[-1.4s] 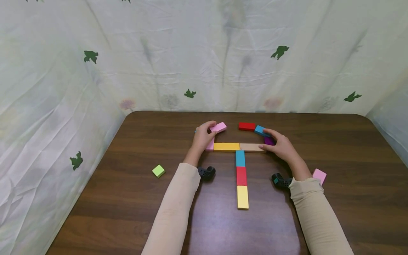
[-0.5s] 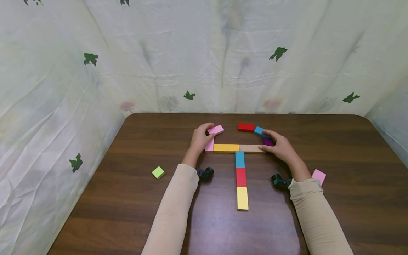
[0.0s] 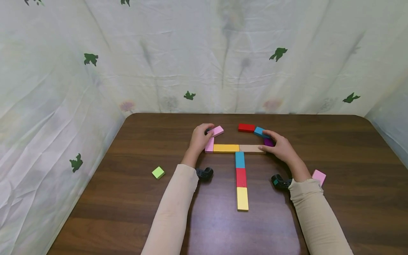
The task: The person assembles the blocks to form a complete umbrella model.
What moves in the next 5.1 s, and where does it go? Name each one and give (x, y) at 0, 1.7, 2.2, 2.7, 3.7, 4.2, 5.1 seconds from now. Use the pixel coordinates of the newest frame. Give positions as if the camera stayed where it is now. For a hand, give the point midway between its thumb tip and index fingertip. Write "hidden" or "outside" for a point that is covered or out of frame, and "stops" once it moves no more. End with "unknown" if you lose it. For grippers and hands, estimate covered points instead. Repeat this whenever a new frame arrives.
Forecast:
blue block: hidden (202, 131) (202, 131) (201, 131) (212, 125) (220, 124) (230, 124)
left hand: (208, 128) (205, 127) (197, 127) (196, 130) (207, 124) (215, 122) (225, 122)

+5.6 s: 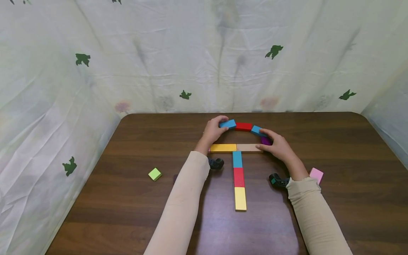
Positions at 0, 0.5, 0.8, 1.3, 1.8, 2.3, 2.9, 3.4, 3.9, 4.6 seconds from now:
left hand: (223, 123) (222, 123) (222, 124) (222, 125) (222, 125) (221, 119) (200, 115) (186, 134) (177, 154) (174, 171)

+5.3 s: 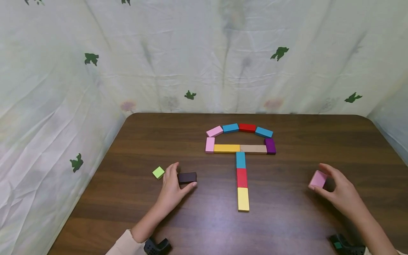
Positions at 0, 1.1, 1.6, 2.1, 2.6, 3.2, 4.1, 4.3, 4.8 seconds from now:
dark brown block: (187, 178) (188, 178) (188, 178) (191, 176) (201, 184) (212, 200) (222, 215) stops
pink block: (317, 180) (316, 181) (317, 180) (313, 176) (300, 180) (271, 198) (250, 222) (249, 223) (247, 228)
left hand: (182, 173) (183, 174) (184, 177) (187, 176) (196, 183) (209, 200) (218, 216) stops
right hand: (308, 175) (308, 179) (309, 179) (306, 177) (291, 182) (263, 200) (240, 224) (239, 226) (236, 230)

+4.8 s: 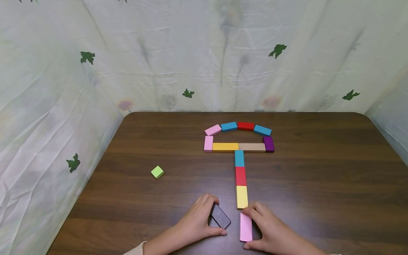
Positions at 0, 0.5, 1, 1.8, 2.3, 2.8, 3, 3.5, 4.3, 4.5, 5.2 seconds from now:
pink block: (246, 227) (244, 228) (240, 226) (238, 224) stops
left hand: (217, 217) (214, 216) (214, 216) (214, 216) (214, 216) (214, 214) (214, 213) (214, 212) (200, 187) (186, 175) (158, 167)
right hand: (235, 229) (237, 228) (234, 226) (231, 225) (232, 220) stops

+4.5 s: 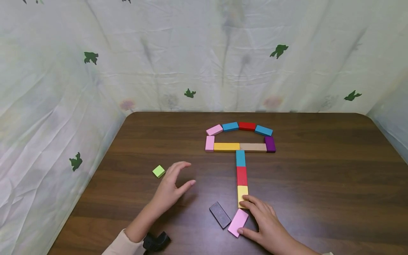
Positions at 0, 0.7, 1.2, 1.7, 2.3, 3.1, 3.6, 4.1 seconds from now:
small lime green block: (159, 171) (159, 171) (159, 171) (162, 170) (180, 173) (201, 190) (206, 192) hidden
left hand: (188, 174) (159, 166) (156, 172) (159, 171) (176, 174) (197, 191) (202, 192) unknown

